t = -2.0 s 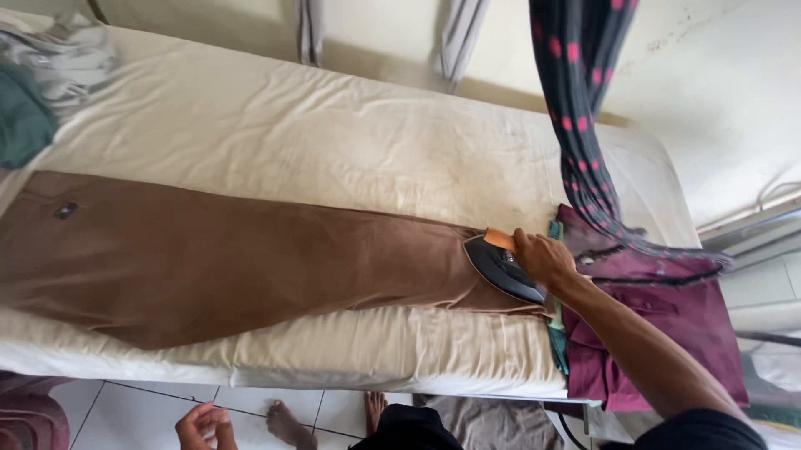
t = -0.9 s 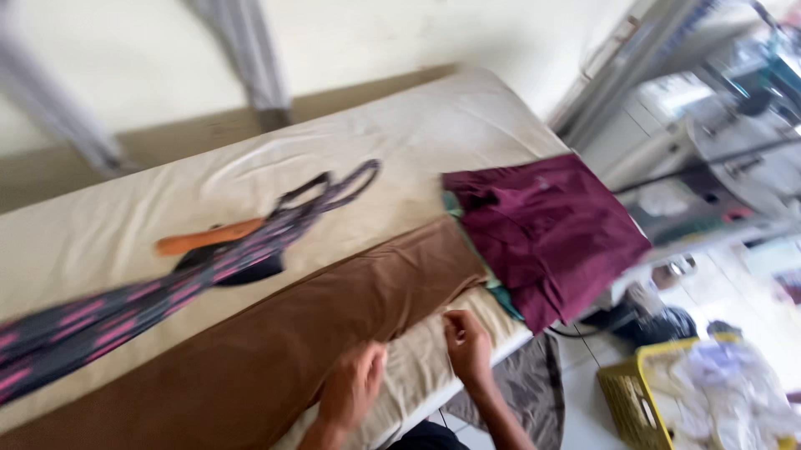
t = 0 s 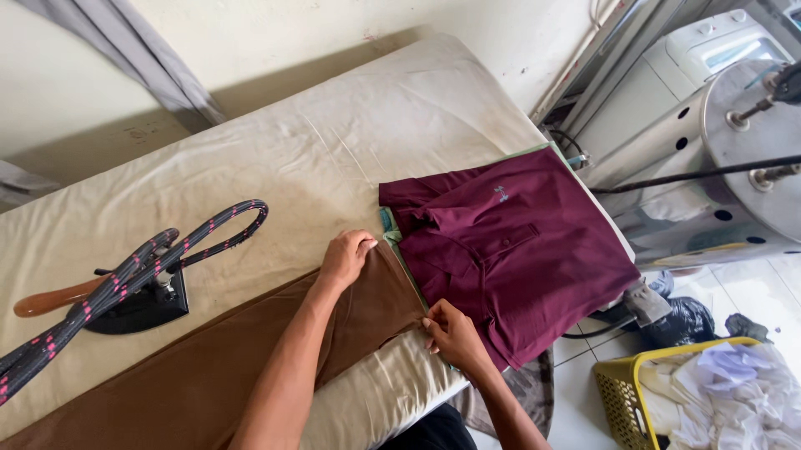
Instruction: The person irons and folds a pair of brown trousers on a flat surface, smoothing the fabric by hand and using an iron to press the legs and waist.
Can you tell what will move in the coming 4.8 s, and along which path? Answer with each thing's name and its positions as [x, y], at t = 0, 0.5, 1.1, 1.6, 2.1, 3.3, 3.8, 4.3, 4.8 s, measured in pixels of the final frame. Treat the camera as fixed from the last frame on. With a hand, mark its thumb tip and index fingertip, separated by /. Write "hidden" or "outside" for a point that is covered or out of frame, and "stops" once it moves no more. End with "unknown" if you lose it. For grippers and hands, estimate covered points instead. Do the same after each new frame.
brown trousers: [219, 369] [158, 414] [143, 433] [140, 437] [151, 443] outside [174, 427] [171, 428] [147, 447]
left hand: [375, 244]/[374, 246] [208, 430]/[206, 426] outside outside outside outside [366, 384]/[347, 343] [347, 421]/[322, 376] outside
right hand: [425, 321]/[430, 325] [410, 327]/[407, 323] [418, 310]/[422, 313] [411, 322]/[414, 324] [414, 324]/[415, 326] [418, 334]/[433, 334] [420, 340]/[432, 327] [421, 338]/[440, 320] [414, 357]/[403, 346]

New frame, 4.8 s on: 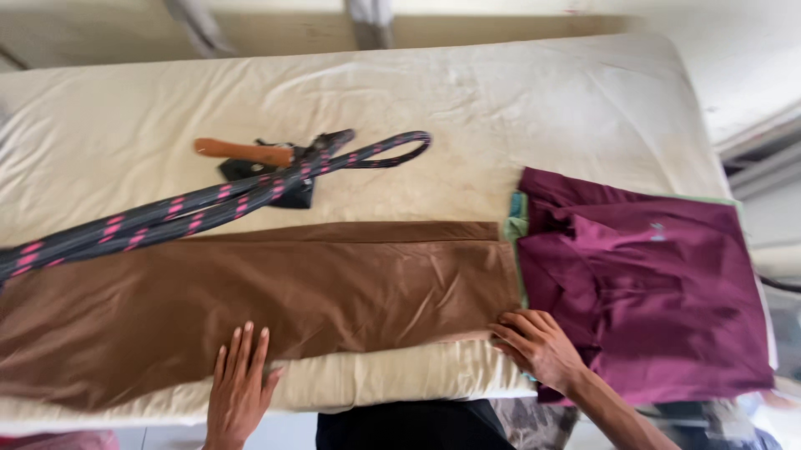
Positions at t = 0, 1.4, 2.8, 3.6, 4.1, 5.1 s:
brown trousers: [232, 300] [296, 276] [303, 273] [242, 299] [217, 303] [199, 302]
left hand: [281, 372]/[264, 333] [454, 307]/[466, 285] [492, 235]/[474, 232] [338, 325]/[328, 300] [297, 270]/[297, 264] [141, 378]/[128, 383]
right hand: [498, 343]/[492, 328] [507, 327]/[510, 324] [504, 333]/[509, 325] [519, 277]/[521, 275] [487, 199]/[499, 179] [505, 328]/[501, 324]

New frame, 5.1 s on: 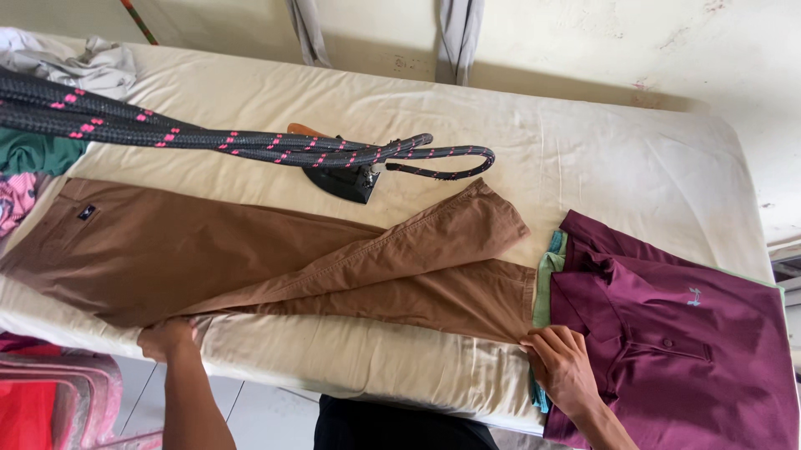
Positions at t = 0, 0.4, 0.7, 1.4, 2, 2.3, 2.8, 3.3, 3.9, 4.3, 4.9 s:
left hand: [181, 318]/[170, 319] [170, 318]/[161, 317] [169, 326]/[160, 328] [158, 335]/[153, 338] [153, 337]/[153, 336] [161, 332]/[149, 339] [155, 332]/[155, 333] [253, 335]/[240, 312] [361, 358]/[360, 316] [329, 350]/[323, 313] [345, 284]/[342, 268]
right hand: [524, 348]/[521, 343] [534, 327]/[532, 325] [529, 349]/[524, 343] [533, 347]/[530, 341] [526, 359]/[528, 349] [546, 342]/[542, 339] [540, 351]/[537, 344] [518, 358]/[514, 330] [475, 371]/[473, 326] [475, 372]/[471, 326] [489, 203]/[486, 187]

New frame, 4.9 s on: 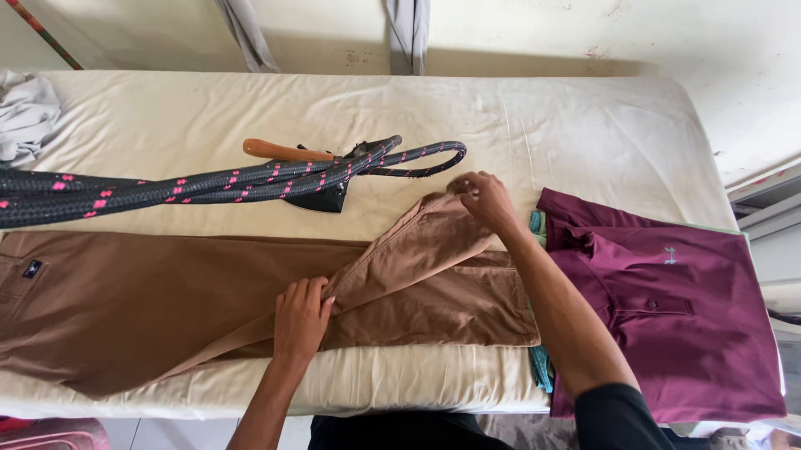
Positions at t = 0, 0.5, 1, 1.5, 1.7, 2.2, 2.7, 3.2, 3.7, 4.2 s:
brown trousers: [238, 297] [264, 299] [299, 302] [305, 296] [292, 297] [251, 301] [235, 301] [240, 298] [235, 305] [240, 305]
left hand: [331, 302]/[325, 286] [354, 354]/[366, 341] [457, 259]/[455, 253] [456, 247]/[454, 249] [457, 249]/[457, 241] [196, 360]/[183, 383] [113, 371]/[111, 376] [108, 362]/[101, 382] [222, 368]/[223, 364] [308, 356]/[318, 346]
right hand: [465, 197]/[460, 181] [555, 344]/[541, 333] [544, 320]/[540, 329] [536, 343]/[536, 345] [531, 340]/[532, 342] [534, 333]/[531, 338] [531, 354]/[533, 354] [542, 330]/[536, 334] stops

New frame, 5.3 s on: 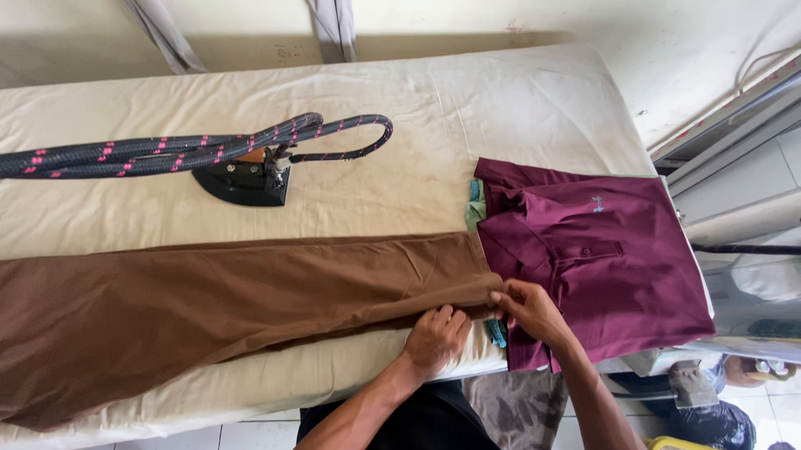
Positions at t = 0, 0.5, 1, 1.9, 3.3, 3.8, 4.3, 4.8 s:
brown trousers: [219, 302] [218, 307] [210, 303] [194, 306] [192, 306] stops
left hand: [464, 323]/[460, 329] [382, 319]/[388, 308] [283, 258]/[282, 245] [120, 383]/[127, 396] [74, 395]/[57, 424] [265, 350]/[270, 340] [246, 355]/[246, 351] [214, 362]/[236, 344]
right hand: [492, 295]/[500, 307] [497, 292]/[500, 308] [457, 251]/[458, 244] [494, 283]/[505, 295] [493, 284]/[508, 287] [455, 315]/[450, 300] [458, 307]/[456, 304] [461, 299]/[456, 300]

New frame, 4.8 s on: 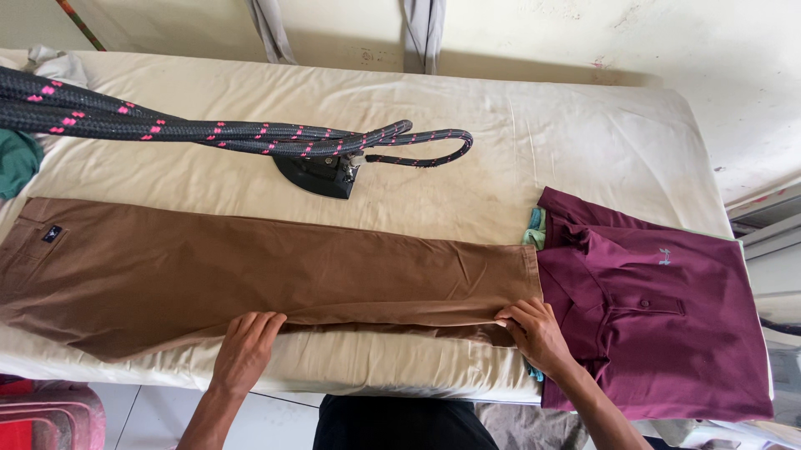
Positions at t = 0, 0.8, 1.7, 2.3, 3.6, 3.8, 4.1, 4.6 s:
brown trousers: [250, 271] [246, 272] [254, 275] [254, 273] [250, 276] [253, 274] [268, 275] [268, 271]
left hand: [261, 329]/[283, 317] [275, 345]/[281, 334] [348, 321]/[347, 325] [304, 313]/[298, 315] [239, 312]/[251, 320] [220, 317]/[245, 320] [279, 319]/[277, 323] [365, 313]/[364, 321]
right hand: [504, 321]/[499, 321] [490, 333]/[483, 306] [470, 350]/[458, 316] [433, 332]/[432, 329] [438, 331]/[439, 332] [436, 338]/[437, 338] [437, 331]/[433, 310] [475, 329]/[481, 321]

